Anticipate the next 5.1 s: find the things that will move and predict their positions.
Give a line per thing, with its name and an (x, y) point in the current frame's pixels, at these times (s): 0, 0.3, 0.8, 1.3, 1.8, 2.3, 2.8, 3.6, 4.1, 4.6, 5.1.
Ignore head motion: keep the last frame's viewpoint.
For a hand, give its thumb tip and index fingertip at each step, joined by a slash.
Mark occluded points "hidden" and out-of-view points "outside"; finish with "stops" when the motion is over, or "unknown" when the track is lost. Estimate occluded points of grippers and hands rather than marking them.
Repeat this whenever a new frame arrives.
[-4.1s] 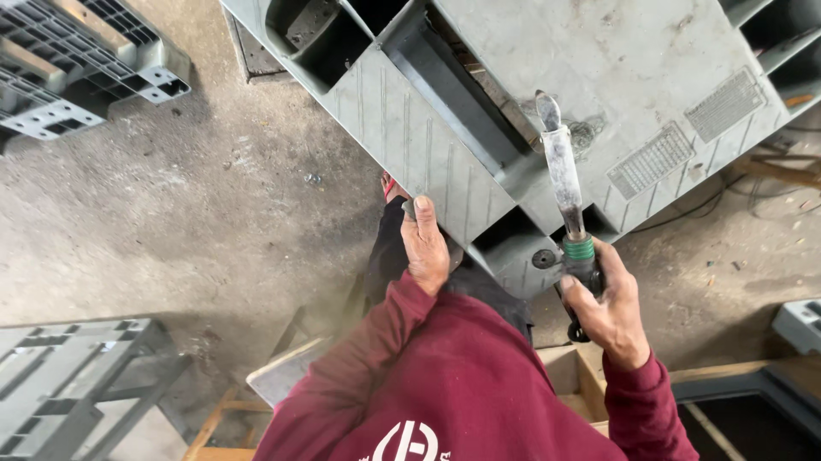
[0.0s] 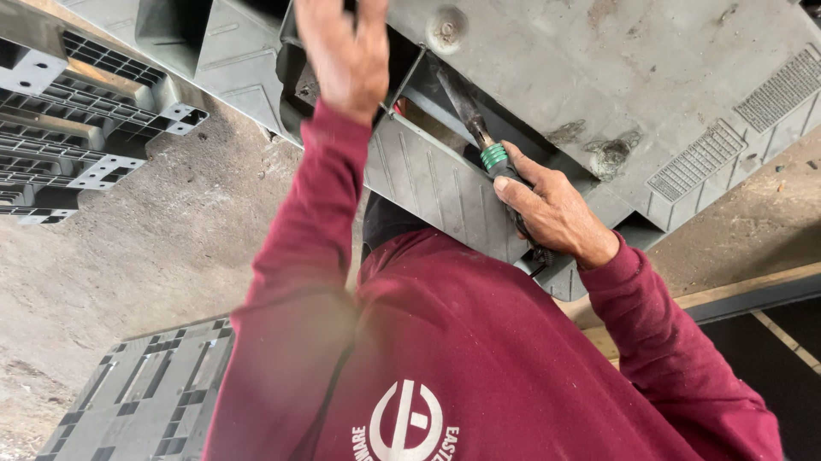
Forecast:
soldering iron with green and black taped handle: (489, 149) (492, 145) (497, 149) (511, 152) (514, 149) (519, 144) (522, 142) (537, 147) (530, 144) stops
left hand: (362, 20)/outside (377, 165)/(342, 162) (367, 153)/(357, 138) (374, 154)/(361, 137) (431, 211)/(414, 207) (464, 194)/(433, 171) (468, 191)/(435, 172) stops
right hand: (501, 183)/(502, 144) (502, 181)/(505, 141) (511, 182)/(510, 144) (528, 192)/(527, 150) (532, 180)/(524, 146) (534, 175)/(521, 142) (539, 174)/(527, 138) (556, 183)/(548, 144) (550, 177)/(539, 141) (545, 179)/(537, 139) (541, 179)/(535, 138)

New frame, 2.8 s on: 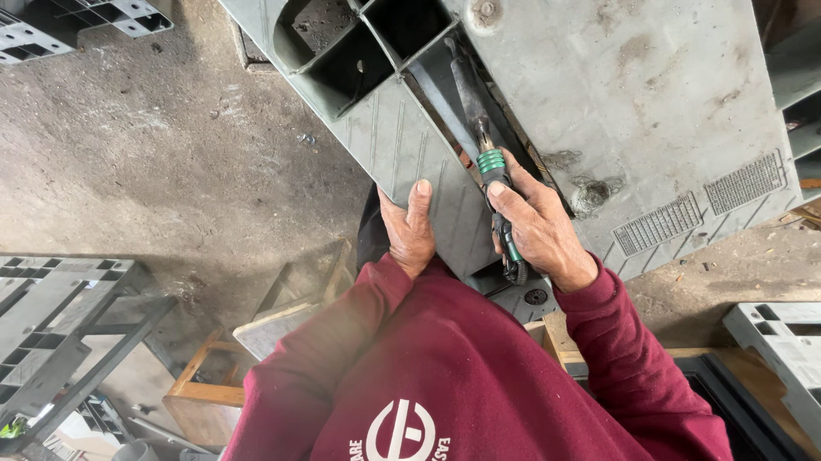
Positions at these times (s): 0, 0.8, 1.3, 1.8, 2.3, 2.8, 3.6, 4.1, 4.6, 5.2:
right hand: (496, 188)/(494, 151) (508, 201)/(510, 163) (504, 194)/(503, 158) (499, 195)/(502, 155) (496, 193)/(500, 153) (494, 191)/(498, 151) (503, 203)/(509, 160) (502, 201)/(506, 159) (500, 196)/(501, 157) (500, 189)/(501, 150)

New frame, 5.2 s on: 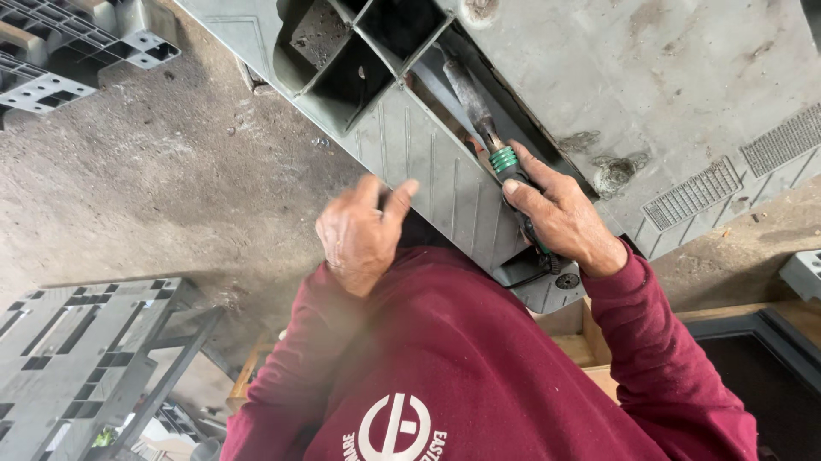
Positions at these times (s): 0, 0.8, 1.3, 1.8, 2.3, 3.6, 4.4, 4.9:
soldering iron with green and black taped handle: (499, 150) (490, 151) (498, 160) (493, 154) (489, 154) (490, 152) (453, 338) (408, 254)
left hand: (414, 188)/(385, 195) (406, 128)/(383, 99) (408, 129)/(389, 100) (409, 126)/(390, 97) (410, 126)/(391, 97) (412, 124)/(394, 95) (421, 34)/(425, 10) (352, 117)/(351, 98)
right hand: (512, 191)/(511, 149) (502, 186)/(501, 143) (511, 199)/(512, 158) (506, 191)/(507, 151) (502, 189)/(503, 146) (501, 184)/(502, 141) (465, 374)/(456, 330) (403, 276)/(404, 251)

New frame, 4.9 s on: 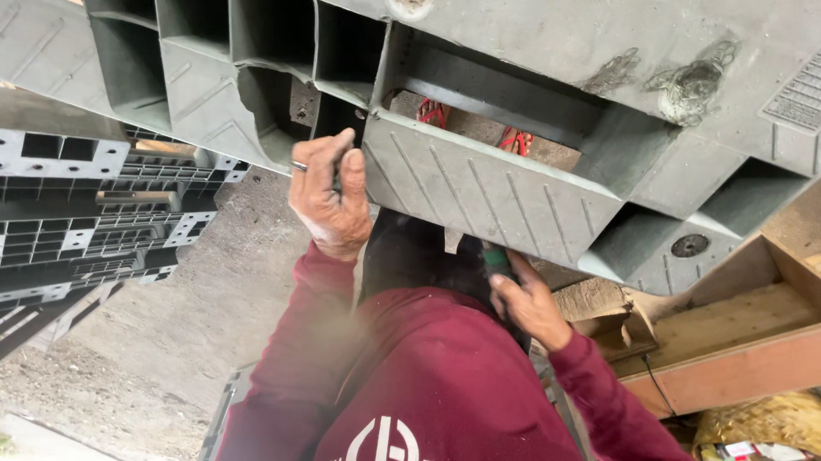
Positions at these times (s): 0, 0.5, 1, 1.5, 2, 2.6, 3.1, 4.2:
soldering iron with green and black taped handle: (494, 256) (442, 171) (436, 174) (447, 211) (404, 211) (396, 231) (396, 236) (402, 132)
left hand: (357, 148)/(349, 131) (359, 151)/(347, 139) (363, 146)/(347, 132) (358, 134)/(355, 138) (353, 148)/(345, 144) (353, 159)/(343, 147) (362, 158)/(350, 144) (362, 112)/(354, 89)
right hand: (495, 281)/(490, 255) (448, 240)/(444, 240) (458, 239)/(454, 238) (456, 231)/(446, 247) (393, 229)/(395, 219) (386, 228)/(388, 238) (384, 214)/(392, 202) (396, 159)/(399, 137)

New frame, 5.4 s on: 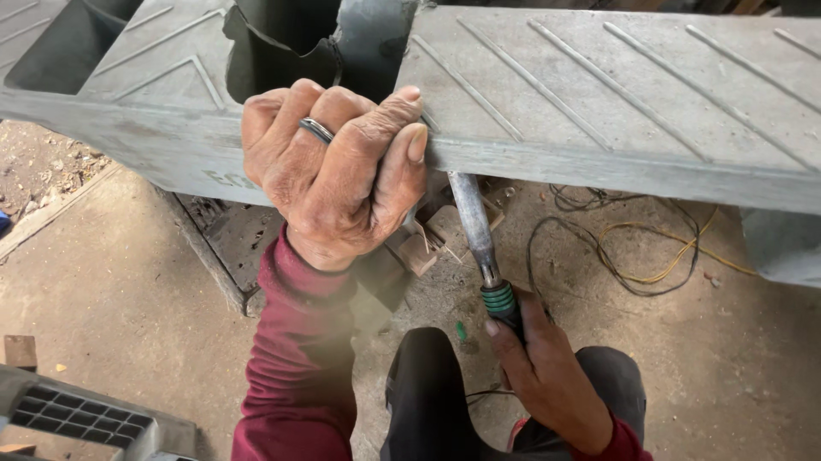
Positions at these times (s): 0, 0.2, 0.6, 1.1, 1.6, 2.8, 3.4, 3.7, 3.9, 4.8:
soldering iron with green and black taped handle: (494, 284) (488, 285) (496, 282) (499, 275) (504, 263) (481, 272) (468, 259) (470, 252) (480, 264) (462, 249)
left hand: (425, 115)/(409, 87) (426, 135)/(389, 79) (427, 169)/(355, 96) (358, 162)/(360, 123) (386, 162)/(400, 100) (372, 161)/(385, 89) (356, 165)/(371, 78) (348, 156)/(366, 84) (340, 155)/(362, 83) (331, 147)/(356, 68)
right hand: (493, 326)/(490, 292) (490, 324)/(486, 310) (493, 324)/(492, 311) (499, 315)/(500, 303) (497, 304)/(502, 299) (484, 309)/(481, 299) (466, 297)/(462, 295) (470, 294)/(468, 290) (478, 299)/(474, 290) (455, 283)/(459, 282)

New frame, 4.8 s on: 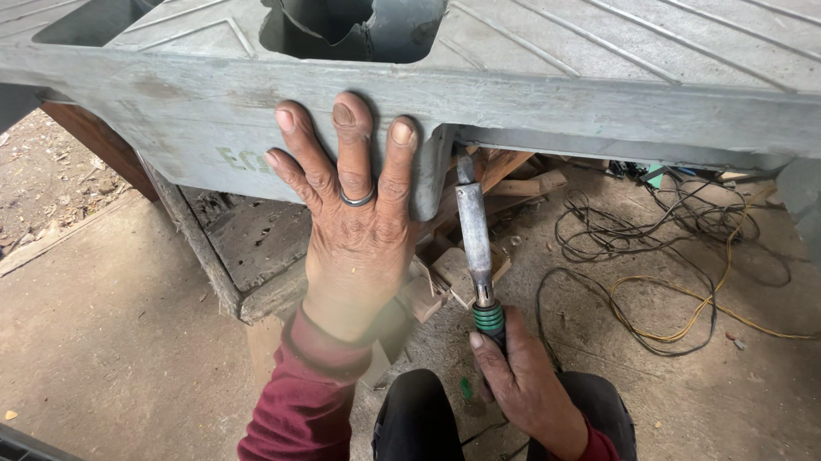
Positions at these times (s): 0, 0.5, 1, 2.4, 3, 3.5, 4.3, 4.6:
soldering iron with green and black taped handle: (485, 301) (492, 302) (501, 315) (585, 277) (511, 293) (491, 274) (487, 284) (489, 285)
left hand: (370, 193)/(403, 132) (370, 191)/(400, 133) (373, 195)/(402, 143) (357, 195)/(389, 145) (360, 194)/(380, 142) (357, 188)/(381, 139) (343, 189)/(371, 138) (339, 192)/(373, 142)
right hand: (475, 336)/(479, 335) (488, 349)/(487, 334) (525, 359)/(476, 343) (641, 349)/(587, 301) (553, 326)/(481, 331) (537, 309)/(466, 322) (533, 320)/(461, 313) (543, 321)/(465, 330)

